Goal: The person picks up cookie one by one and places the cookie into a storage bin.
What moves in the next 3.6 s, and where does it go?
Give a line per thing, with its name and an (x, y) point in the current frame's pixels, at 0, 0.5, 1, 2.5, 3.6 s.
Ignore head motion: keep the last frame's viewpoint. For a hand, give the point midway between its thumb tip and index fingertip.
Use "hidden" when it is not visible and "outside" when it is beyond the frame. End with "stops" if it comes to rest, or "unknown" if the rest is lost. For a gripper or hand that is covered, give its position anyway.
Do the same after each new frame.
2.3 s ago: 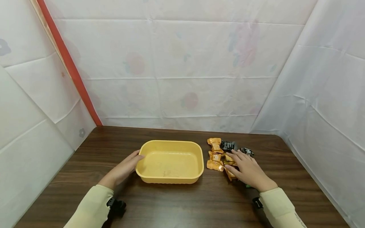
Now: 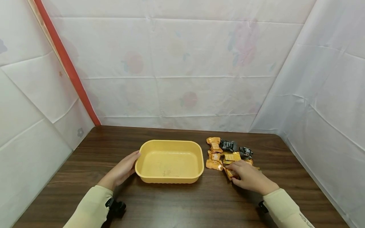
orange wrapped cookie: (230, 173) (230, 173) (230, 172) (212, 157) (179, 150)
right hand: (224, 174) (225, 174) (225, 173) (208, 159) (172, 152)

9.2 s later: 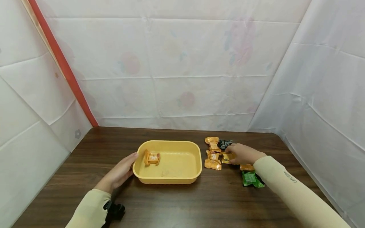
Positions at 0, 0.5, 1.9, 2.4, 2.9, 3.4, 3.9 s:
yellow wrapped cookie: (229, 159) (228, 158) (228, 154) (228, 150) (223, 147) (209, 146) (191, 147)
right hand: (222, 159) (222, 159) (223, 155) (224, 152) (218, 148) (205, 148) (186, 149)

